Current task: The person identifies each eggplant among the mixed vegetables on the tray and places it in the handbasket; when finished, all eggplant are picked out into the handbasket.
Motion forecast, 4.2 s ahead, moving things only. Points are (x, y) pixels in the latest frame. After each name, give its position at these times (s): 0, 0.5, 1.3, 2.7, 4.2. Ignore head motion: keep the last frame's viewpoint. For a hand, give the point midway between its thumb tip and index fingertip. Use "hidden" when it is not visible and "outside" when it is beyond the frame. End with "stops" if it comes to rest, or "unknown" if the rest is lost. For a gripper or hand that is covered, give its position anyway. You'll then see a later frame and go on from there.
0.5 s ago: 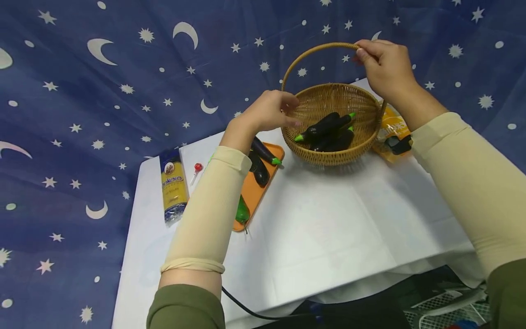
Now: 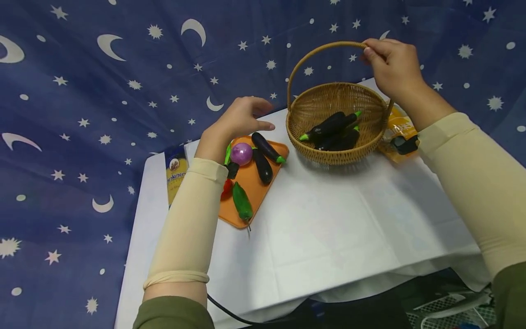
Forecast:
dark purple eggplant: (262, 165) (262, 165) (262, 165) (258, 166) (237, 145)
left hand: (272, 118) (244, 137) (253, 157) (262, 167) (245, 148)

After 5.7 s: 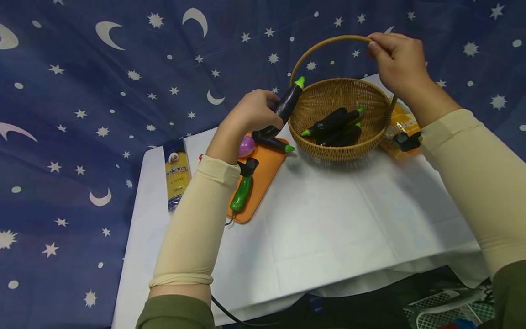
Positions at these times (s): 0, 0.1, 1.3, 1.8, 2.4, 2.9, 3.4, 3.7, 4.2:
dark purple eggplant: (284, 110) (289, 107) (342, 106) (349, 116) (343, 129) (340, 131) stops
left hand: (280, 115) (284, 114) (338, 111) (344, 119) (343, 133) (346, 125) (337, 111) (325, 106) (296, 104)

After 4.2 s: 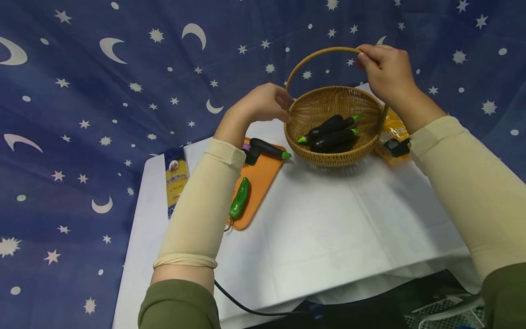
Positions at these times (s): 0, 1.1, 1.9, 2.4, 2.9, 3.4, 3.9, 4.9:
dark purple eggplant: (268, 148) (268, 148) (269, 148) (271, 148) (270, 144) (261, 136) (246, 124) (272, 109)
left hand: (290, 112) (254, 138) (260, 145) (262, 150) (260, 146) (248, 135) (232, 126) (257, 112)

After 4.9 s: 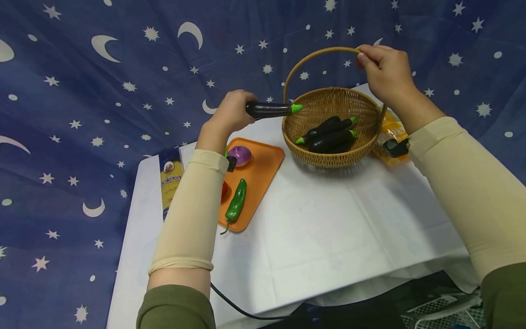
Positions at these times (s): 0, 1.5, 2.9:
dark purple eggplant: (270, 110) (340, 119) (337, 123)
left hand: (255, 112) (323, 121) (289, 116)

